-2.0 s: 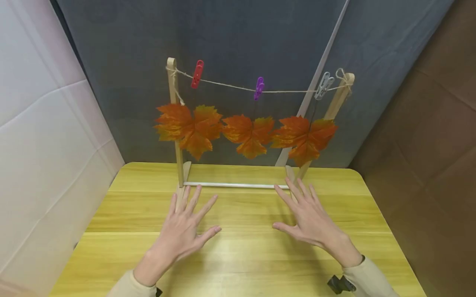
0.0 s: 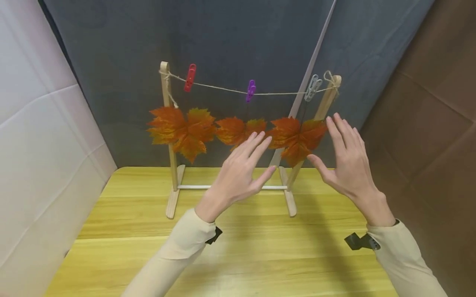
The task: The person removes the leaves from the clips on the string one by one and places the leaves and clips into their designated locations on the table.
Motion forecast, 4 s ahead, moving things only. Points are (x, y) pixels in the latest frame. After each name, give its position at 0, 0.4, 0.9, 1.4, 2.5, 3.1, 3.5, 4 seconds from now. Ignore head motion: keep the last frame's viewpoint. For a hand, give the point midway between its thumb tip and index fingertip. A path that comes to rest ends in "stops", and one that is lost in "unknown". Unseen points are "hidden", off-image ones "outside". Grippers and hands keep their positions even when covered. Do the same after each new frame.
left hand: (262, 153) (273, 133) (282, 117) (293, 114) (296, 113) (297, 111) (298, 110) (297, 115)
right hand: (308, 138) (312, 124) (311, 105) (309, 89) (304, 83) (307, 81) (310, 72) (315, 70)

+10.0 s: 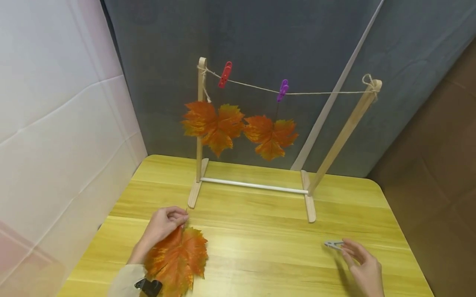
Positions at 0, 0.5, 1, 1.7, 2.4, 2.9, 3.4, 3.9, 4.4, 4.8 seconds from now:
grey clothespin: (334, 245) (334, 251) (335, 256) stops
left hand: (178, 215) (172, 219) (170, 221) (169, 220) (170, 214) (177, 205) (186, 196) (195, 187) (208, 175) (217, 160)
right hand: (330, 245) (330, 250) (331, 253) (335, 255) (337, 246) (334, 235) (327, 220) (316, 205) (302, 194) (300, 183)

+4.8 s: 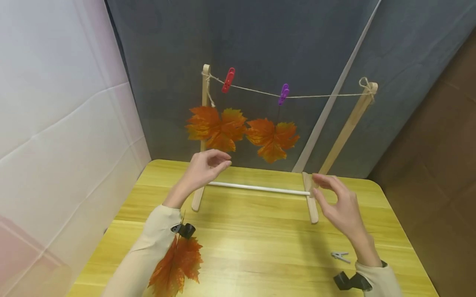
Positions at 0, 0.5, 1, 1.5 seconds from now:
left hand: (221, 162) (236, 147) (250, 128) (255, 118)
right hand: (302, 183) (302, 163) (303, 143) (298, 125)

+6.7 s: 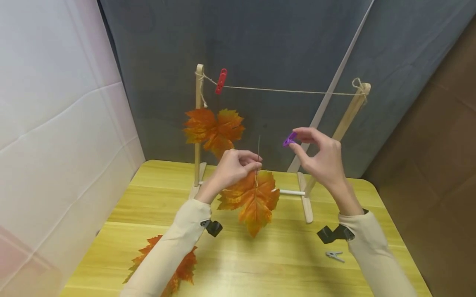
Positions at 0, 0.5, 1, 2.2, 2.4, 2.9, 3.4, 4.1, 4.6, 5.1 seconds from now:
orange maple leaf: (253, 199) (247, 213) (241, 227) (237, 254) (238, 255) (240, 258) stops
purple clothespin: (290, 139) (294, 160) (292, 176) (301, 207) (304, 212) (312, 220) (320, 227) (327, 235) (329, 238) (329, 238)
left hand: (251, 164) (243, 175) (238, 188) (233, 215) (232, 218) (234, 221) (234, 223) (235, 224) (234, 223) (226, 215)
right hand: (282, 139) (286, 160) (285, 177) (294, 206) (297, 210) (305, 218) (313, 224) (320, 233) (322, 234) (323, 231)

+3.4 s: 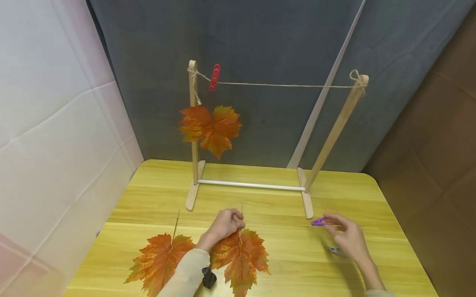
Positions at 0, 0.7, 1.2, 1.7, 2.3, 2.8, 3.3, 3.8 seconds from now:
purple clothespin: (319, 223) (327, 230) stops
left hand: (234, 221) (234, 221) (234, 220) (226, 213) (216, 202) (215, 190) (207, 175) (201, 150)
right hand: (313, 220) (320, 228) (323, 230) (324, 227) (316, 209) (304, 194) (297, 178) (288, 163)

